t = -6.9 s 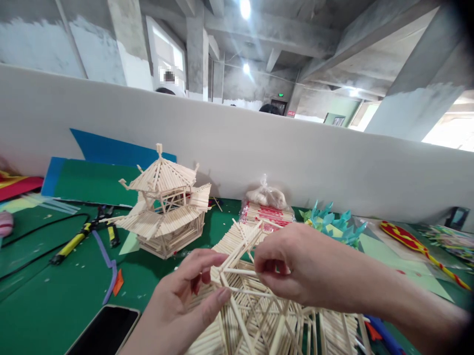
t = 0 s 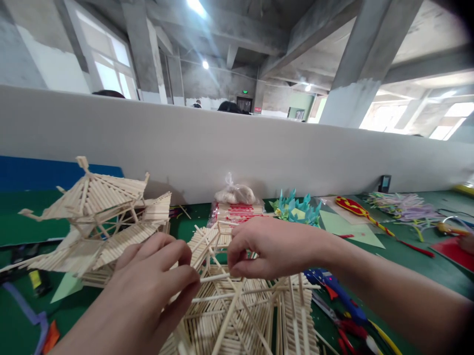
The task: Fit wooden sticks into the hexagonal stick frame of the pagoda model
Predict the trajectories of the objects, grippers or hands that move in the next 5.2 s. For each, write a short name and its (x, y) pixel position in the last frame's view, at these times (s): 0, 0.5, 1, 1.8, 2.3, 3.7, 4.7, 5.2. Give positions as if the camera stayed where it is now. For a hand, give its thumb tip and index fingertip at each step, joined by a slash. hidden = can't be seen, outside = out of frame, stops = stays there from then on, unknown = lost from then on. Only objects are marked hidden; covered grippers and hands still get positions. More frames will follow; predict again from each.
long wooden stick: (214, 278) (214, 279) (226, 270) (230, 263) (230, 261) (230, 262) stops
left hand: (191, 275)/(189, 294) (191, 277)/(188, 298) (215, 270)/(217, 286) (226, 268)/(231, 286) (222, 270)/(226, 291) (220, 272)/(228, 288) (229, 277)/(230, 280) (223, 269)/(228, 286)
right hand: (238, 271)/(236, 279) (239, 271)/(240, 283) (242, 267)/(250, 277) (255, 266)/(248, 269) (251, 264)/(248, 266) (250, 266)/(247, 270) (252, 266)/(247, 270) (253, 270)/(245, 271)

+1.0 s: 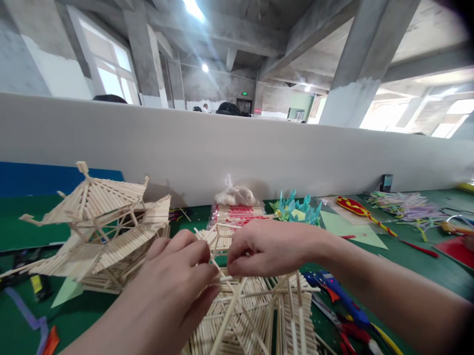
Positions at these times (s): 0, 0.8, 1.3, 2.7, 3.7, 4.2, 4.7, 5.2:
long wooden stick: (223, 274) (227, 266) (227, 265) (227, 266) (227, 266) (228, 269) (232, 278) (218, 323)
left hand: (212, 274)/(213, 290) (223, 272)/(228, 291) (219, 274)/(222, 295) (217, 277)/(224, 293) (226, 281)/(227, 284) (219, 273)/(225, 290) (228, 271)/(222, 290) (235, 283)/(233, 296)
right hand: (238, 271)/(246, 282) (252, 270)/(245, 272) (248, 268)/(245, 270) (247, 270)/(244, 274) (249, 270)/(245, 274) (250, 274)/(242, 275) (297, 263)/(285, 259) (346, 291)/(329, 284)

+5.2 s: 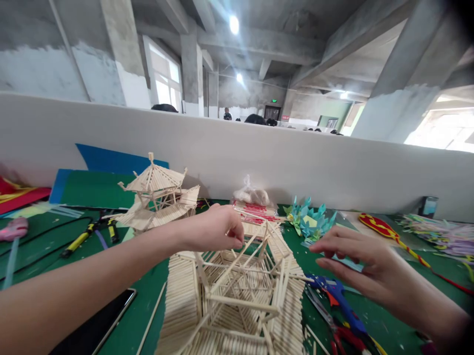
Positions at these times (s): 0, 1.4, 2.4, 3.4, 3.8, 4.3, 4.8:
long wooden stick: (226, 264) (241, 238) stops
right hand: (321, 263)/(310, 258) (247, 239)/(250, 245) (249, 237)/(249, 245) (249, 241)/(244, 242) stops

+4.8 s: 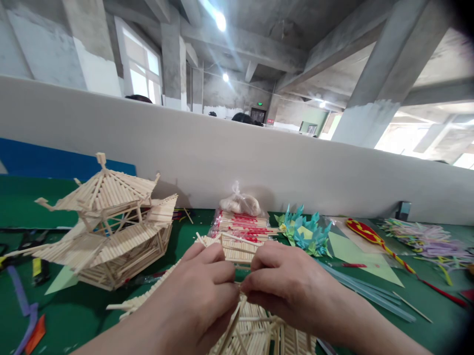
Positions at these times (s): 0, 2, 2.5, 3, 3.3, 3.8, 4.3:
long wooden stick: (238, 284) (204, 290) stops
short wooden stick: hidden outside outside outside outside outside (270, 230)
right hand: (249, 291)/(244, 294) outside outside outside outside outside (271, 249)/(262, 221)

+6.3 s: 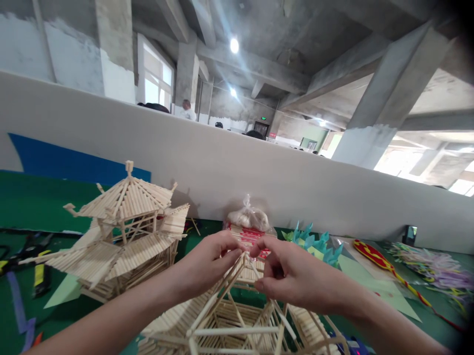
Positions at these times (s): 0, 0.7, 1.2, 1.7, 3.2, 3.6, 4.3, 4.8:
short wooden stick: (253, 264) (254, 264) (253, 263) (254, 266) (278, 259) (322, 287) (322, 284) (326, 288)
left hand: (247, 250)/(251, 261) (245, 251)/(250, 261) (243, 253)/(250, 259) (247, 253)/(253, 259) (259, 274)/(274, 269) (273, 308)/(288, 328) (283, 320)/(290, 326) (301, 313)/(292, 330)
right hand: (266, 289)/(253, 267) (266, 283)/(255, 266) (266, 284)/(254, 266) (265, 287)/(253, 263) (285, 273)/(285, 267) (324, 293)/(326, 289) (322, 290)/(322, 287) (327, 295)/(327, 291)

